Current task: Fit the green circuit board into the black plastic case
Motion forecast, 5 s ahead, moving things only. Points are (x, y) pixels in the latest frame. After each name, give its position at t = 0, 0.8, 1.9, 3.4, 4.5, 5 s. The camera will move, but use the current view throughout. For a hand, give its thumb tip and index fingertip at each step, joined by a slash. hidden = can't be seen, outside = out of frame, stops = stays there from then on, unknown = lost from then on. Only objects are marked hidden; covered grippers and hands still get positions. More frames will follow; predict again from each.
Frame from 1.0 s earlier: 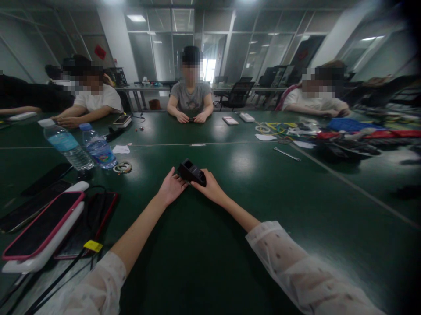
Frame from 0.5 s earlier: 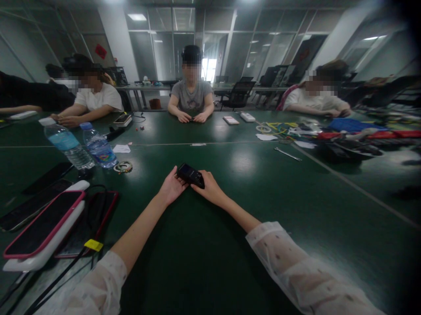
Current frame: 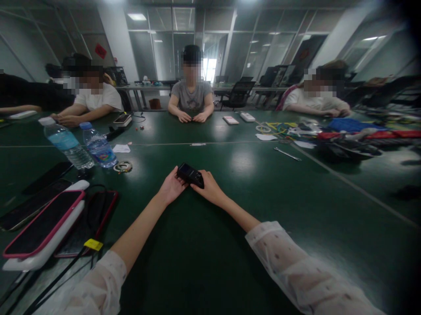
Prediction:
black plastic case: (191, 175) (191, 175) (191, 175) (202, 169) (201, 167) (195, 171)
right hand: (193, 185)/(195, 175) (193, 185)/(195, 175) (193, 185)/(194, 174) (203, 175)/(207, 169) (201, 174)/(206, 165) (197, 178)/(201, 167)

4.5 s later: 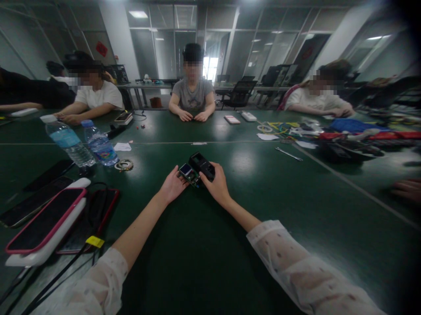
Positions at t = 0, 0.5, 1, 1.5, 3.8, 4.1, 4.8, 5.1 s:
black plastic case: (202, 166) (197, 170) (196, 171) (193, 174) (193, 175) (193, 175) (191, 175) (205, 164)
right hand: (203, 173)/(207, 164) (199, 177)/(202, 166) (196, 180)/(199, 168) (195, 182)/(196, 170) unknown

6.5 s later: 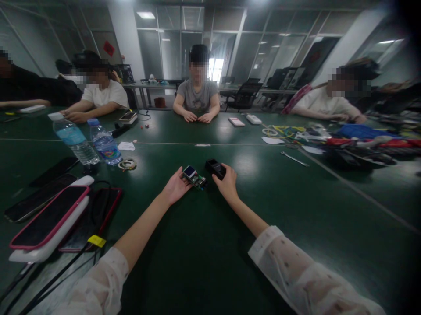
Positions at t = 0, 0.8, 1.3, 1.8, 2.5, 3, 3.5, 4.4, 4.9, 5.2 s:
black plastic case: (216, 169) (215, 165) (195, 178) stops
right hand: (216, 175)/(222, 164) (214, 172)/(221, 162) (198, 187)/(199, 171) stops

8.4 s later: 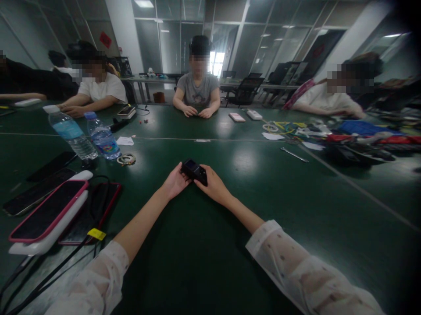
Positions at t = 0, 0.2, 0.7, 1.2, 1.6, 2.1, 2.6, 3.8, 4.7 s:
black plastic case: (195, 171) (195, 172) (195, 172) (195, 172) (195, 172) (206, 163) (212, 160) (207, 166) (207, 166)
right hand: (197, 181)/(199, 166) (197, 181)/(199, 166) (197, 181)/(199, 166) (197, 181)/(199, 166) (197, 181)/(199, 166) (205, 172)/(213, 157) (211, 167)/(220, 156) (207, 173)/(211, 162) (206, 172)/(211, 161)

